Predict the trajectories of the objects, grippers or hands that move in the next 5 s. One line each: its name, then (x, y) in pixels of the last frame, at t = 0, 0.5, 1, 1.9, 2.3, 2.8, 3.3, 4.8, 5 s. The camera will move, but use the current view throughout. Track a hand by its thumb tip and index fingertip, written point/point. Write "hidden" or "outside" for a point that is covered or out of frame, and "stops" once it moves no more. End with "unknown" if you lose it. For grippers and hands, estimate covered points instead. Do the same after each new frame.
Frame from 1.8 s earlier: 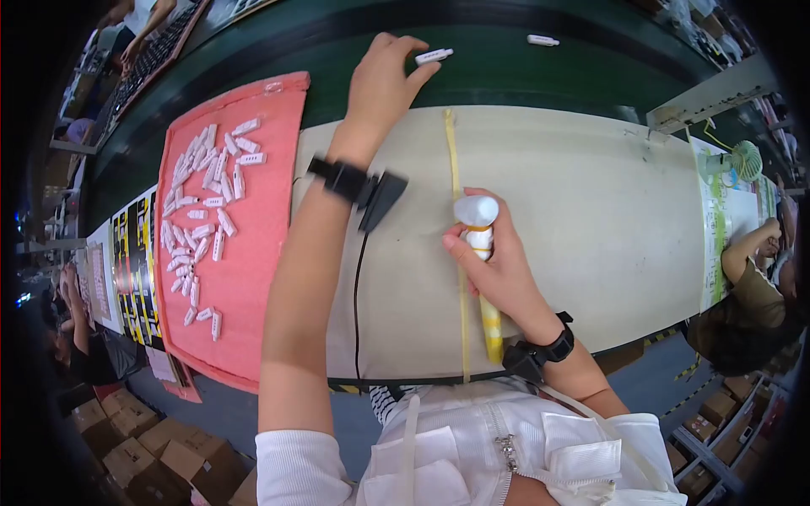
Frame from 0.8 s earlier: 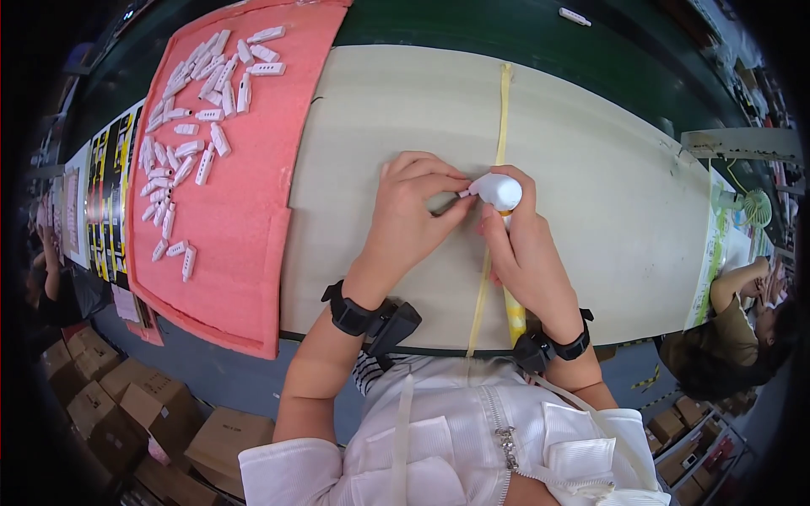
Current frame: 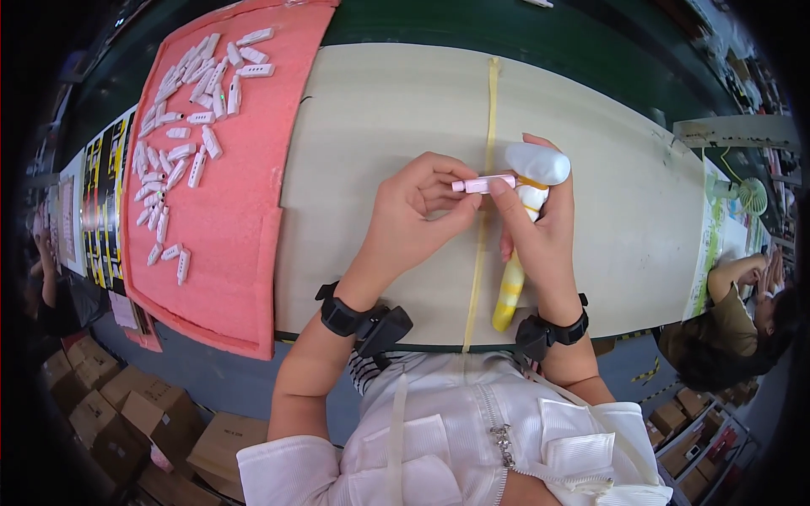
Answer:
padded mallet with yellow handle: (523, 228) (521, 228) (515, 222) (512, 222) (506, 230) (507, 237) (522, 228) (475, 235) (475, 235)
small pale pink plastic casing: (485, 185) (485, 191) (203, 116) stops
small pale pink plastic casing: (539, 3) (539, 3) (539, 3) (473, 15) (474, 172) (472, 173) (491, 179) (209, 143) (209, 143)
left hand: (477, 197)/(475, 184) (478, 206)/(479, 193) (234, 102)/(242, 89) (434, 29)/(431, 18) (461, 188)/(464, 168) (460, 189)/(459, 176) (480, 195)/(482, 185) (454, 181)/(454, 177) (463, 207)/(462, 194)
right hand: (502, 180)/(524, 143) (494, 182)/(521, 144) (488, 187)/(507, 150) (490, 186)/(505, 149) (492, 194)/(491, 158) (483, 196)/(495, 153) (505, 178)/(529, 142) (612, 171)/(514, 123) (610, 171)/(505, 130)

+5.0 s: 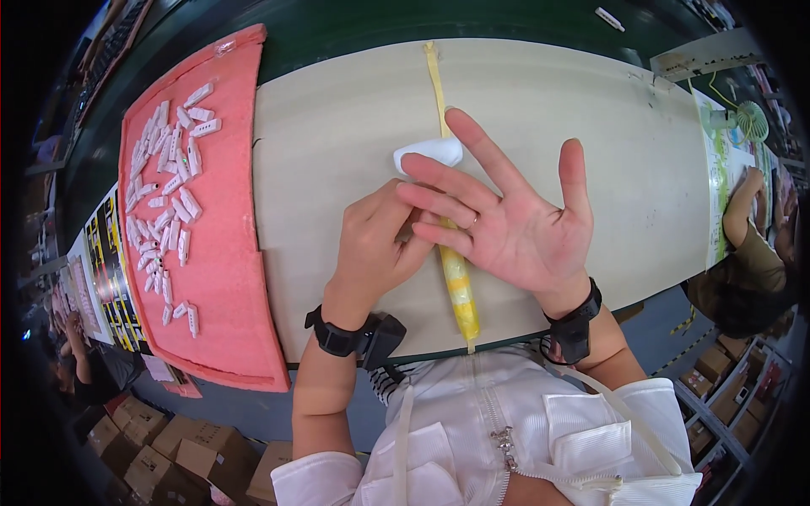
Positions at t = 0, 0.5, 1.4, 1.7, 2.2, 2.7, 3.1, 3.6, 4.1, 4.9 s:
left hand: (430, 211)/(424, 199) (431, 217)/(425, 204) (426, 226)/(424, 231) (423, 223)/(425, 226) (422, 223)/(425, 228) (423, 223)/(425, 228) (425, 223)/(428, 227) (430, 223)/(434, 224) unknown
right hand: (577, 134)/(447, 120) (578, 137)/(440, 129) (571, 139)/(446, 129) (572, 139)/(442, 131) (567, 140)/(444, 136) (567, 141)/(445, 137) (562, 146)/(446, 139) (494, 234)/(484, 189) (491, 238)/(477, 184) (439, 201)/(461, 134)

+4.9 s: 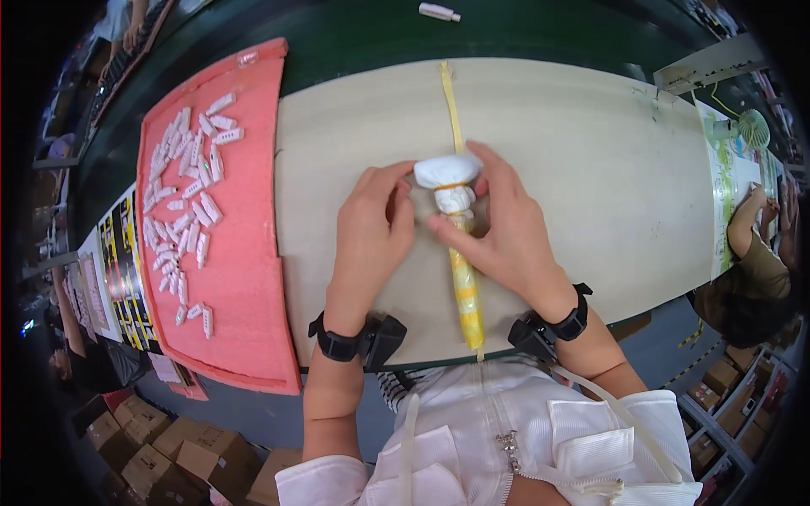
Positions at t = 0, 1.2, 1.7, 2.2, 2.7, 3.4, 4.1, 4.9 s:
padded mallet with yellow handle: (459, 245) (492, 237) (483, 247) (504, 229) (497, 233) (496, 235) (492, 232) (478, 223)
small pale pink plastic casing: (439, 13) (435, 184) (441, 187) (453, 191) (463, 187) (461, 194) (200, 219) (220, 221)
left hand: (402, 187)/(407, 163) (435, 203)/(428, 182) (443, 206)/(439, 195) (449, 206)/(449, 184) (454, 207)/(457, 187) (449, 211)/(455, 192) (205, 225)/(208, 205) (428, 218)/(434, 193)
right hand: (454, 212)/(475, 149) (468, 205)/(469, 164) (460, 203)/(468, 155) (472, 179)/(496, 138) (463, 188)/(493, 136) (462, 196)/(485, 145) (475, 190)/(489, 140) (473, 193)/(490, 134)

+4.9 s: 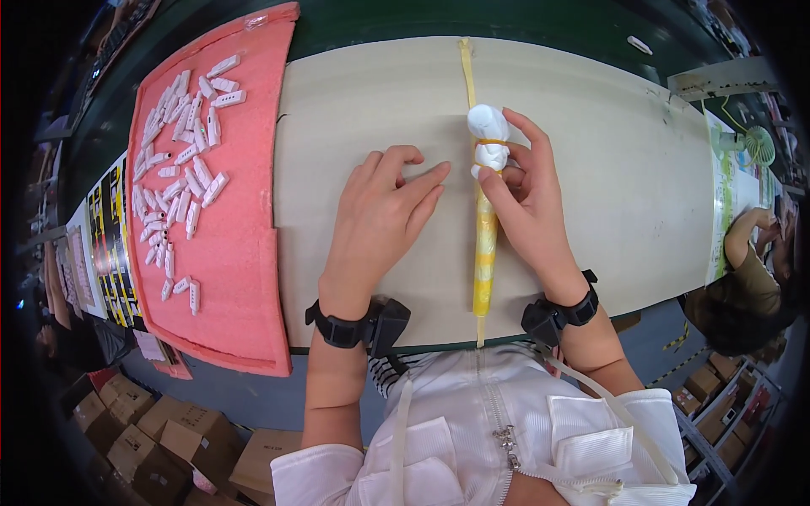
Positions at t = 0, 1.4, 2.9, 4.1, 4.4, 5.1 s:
padded mallet with yellow handle: (486, 206) (481, 220) (476, 214) (514, 200) (519, 212) (512, 227)
small pale pink plastic casing: (639, 46) (639, 46) (639, 46) (503, 18) (471, 17) (458, 161)
left hand: (434, 197)/(442, 172) (232, 233)/(428, 152) (218, 300)/(417, 183) (505, 4)/outside (466, 46)/(460, 16) (458, 179)/(452, 175)
right hand: (484, 175)/(505, 116) (473, 189)/(494, 133) (468, 191)/(488, 134) (520, 159)/(526, 115) (522, 166)/(523, 122) (487, 177)/(492, 137)

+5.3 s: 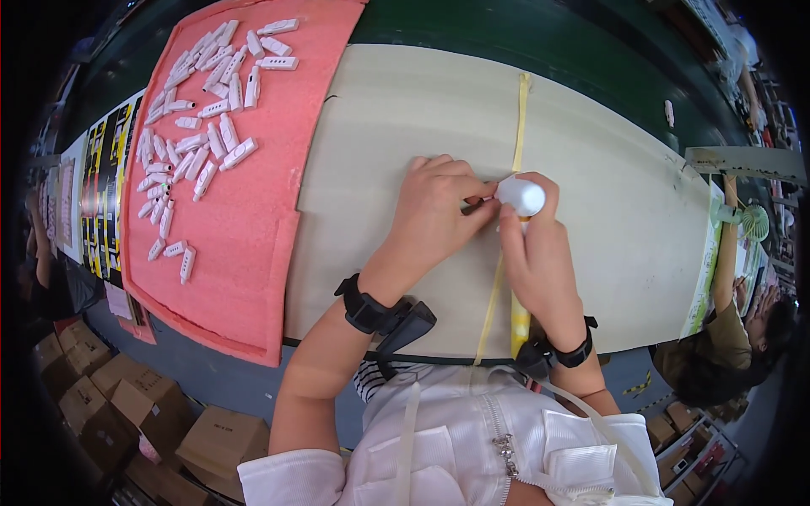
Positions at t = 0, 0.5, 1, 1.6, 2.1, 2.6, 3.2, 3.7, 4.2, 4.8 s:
padded mallet with yellow handle: (521, 253) (549, 248) (547, 249) (535, 253) (535, 248) (531, 246) stops
small pale pink plastic casing: (501, 191) (529, 195) (527, 203) (272, 123) stops
left hand: (491, 202)/(488, 194) (505, 204)/(510, 190) (512, 207)/(512, 192) (291, 108)/(315, 94) (404, 116)/(421, 120) (416, 124)/(431, 128) (424, 130)/(437, 134) (427, 132)/(439, 136) (428, 133)/(440, 137) (504, 132)/(517, 110)
right hand: (510, 208)/(523, 174) (533, 196)/(563, 163) (529, 197)/(564, 159) (519, 200)/(539, 168) (519, 203)/(542, 164) (518, 206)/(540, 163) (517, 205)/(537, 162) stops

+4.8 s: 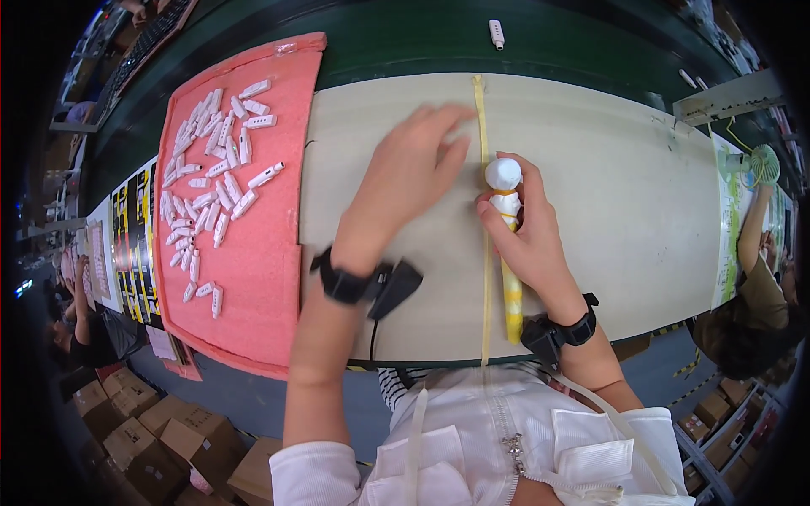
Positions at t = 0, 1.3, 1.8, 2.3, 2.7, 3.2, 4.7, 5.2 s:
padded mallet with yellow handle: (509, 240) (511, 254) (528, 244) (521, 240) (513, 242) (513, 243) hidden (509, 244)
small pale pink plastic casing: (496, 34) (466, 192) (470, 200) (481, 200) (408, 158) hidden hidden hidden
left hand: (461, 140)/(470, 115) (462, 213)/(459, 205) (464, 213)/(465, 196) (475, 212)/(479, 196) (403, 177)/(410, 165) (365, 156)/(377, 147) unknown
right hand: (485, 205)/(498, 160) (493, 214)/(495, 174) (506, 189)/(520, 153) (489, 198)/(520, 149) (485, 197)/(505, 158) (486, 200)/(499, 163) unknown

